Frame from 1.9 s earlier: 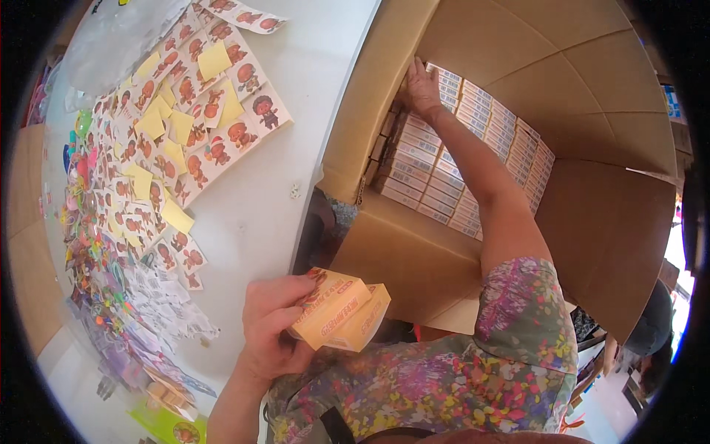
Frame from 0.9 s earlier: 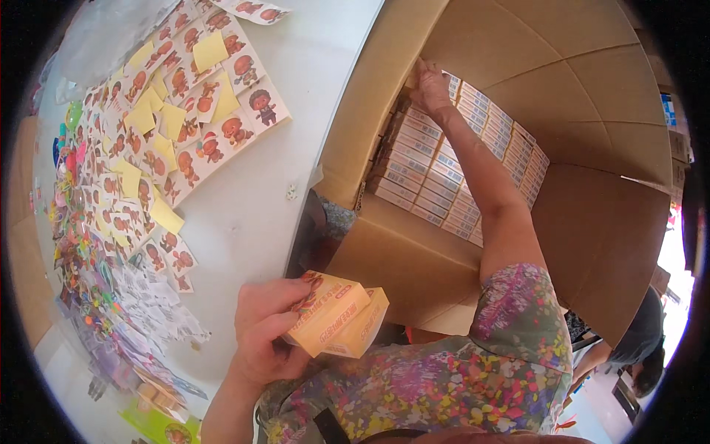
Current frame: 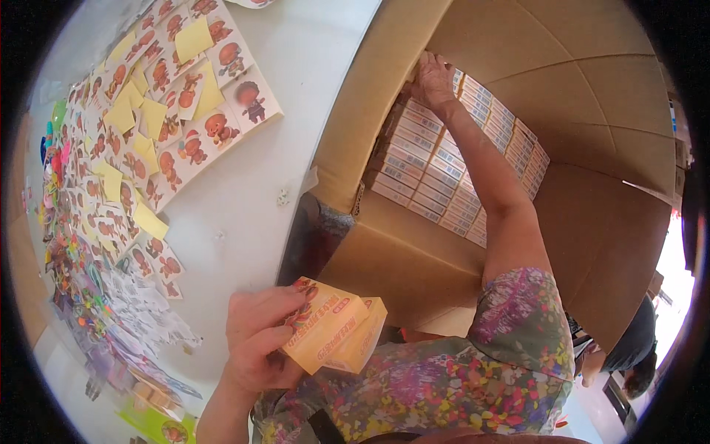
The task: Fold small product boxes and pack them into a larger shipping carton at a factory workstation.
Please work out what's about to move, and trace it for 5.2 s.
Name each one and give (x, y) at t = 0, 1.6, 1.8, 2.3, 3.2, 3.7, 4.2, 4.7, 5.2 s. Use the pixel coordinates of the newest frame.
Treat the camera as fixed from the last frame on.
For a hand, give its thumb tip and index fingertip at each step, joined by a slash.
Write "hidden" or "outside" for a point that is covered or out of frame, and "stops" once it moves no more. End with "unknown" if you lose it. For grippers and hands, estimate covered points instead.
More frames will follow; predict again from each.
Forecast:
pair of small orange product boxes: (333, 327) (334, 332) (334, 334) (333, 335) (328, 328) (329, 331) (325, 333) (314, 344) (384, 299)
left hand: (319, 337)/(291, 332) (316, 344)/(292, 339) (316, 346)/(289, 342) (312, 343)/(290, 344) (311, 339)/(290, 333) (312, 340)/(291, 332) (311, 344)/(289, 334) (317, 357)/(269, 330) (328, 356)/(262, 323)
right hand: (401, 82)/(416, 52) (450, 122)/(449, 101) (394, 98)/(394, 86) (385, 91)/(384, 77) (467, 154)/(465, 116) (411, 88)/(418, 61) (412, 80)/(420, 50) (442, 148)/(438, 138) (422, 298)/(399, 256)

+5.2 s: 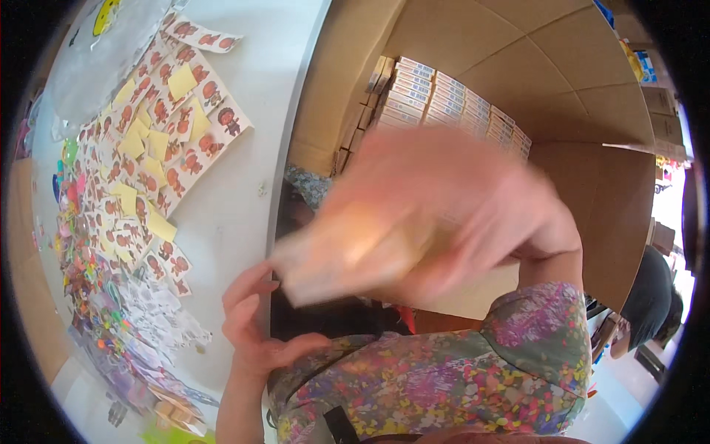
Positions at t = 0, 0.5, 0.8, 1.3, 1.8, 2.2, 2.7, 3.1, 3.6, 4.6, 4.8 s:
pair of small orange product boxes: (349, 255) (376, 102) (374, 115) (347, 165) (344, 165) hidden hidden hidden hidden hidden hidden
pair of small orange product boxes: hidden hidden hidden hidden hidden hidden outside outside (225, 443) (249, 430) (258, 436)
left hand: (324, 334)/(255, 295) (325, 342)/(270, 286) (324, 343)/(273, 288) (322, 343)/(276, 287) (322, 336)/(285, 287) (325, 335)/(289, 289) (350, 310)/(322, 286) (220, 427)/(207, 442) (230, 431)/outside (242, 434)/(231, 434) (241, 433)/(229, 432)
right hand: (387, 254)/(353, 214) (393, 101)/(365, 89) (392, 115)/(369, 107) (360, 169)/(340, 166) (352, 178)/(336, 168) (357, 176)/(347, 146) (378, 164)/(367, 156) (361, 137)/(357, 126) (252, 388)/(245, 395) (259, 426)/(231, 425) (262, 428)/(239, 430)

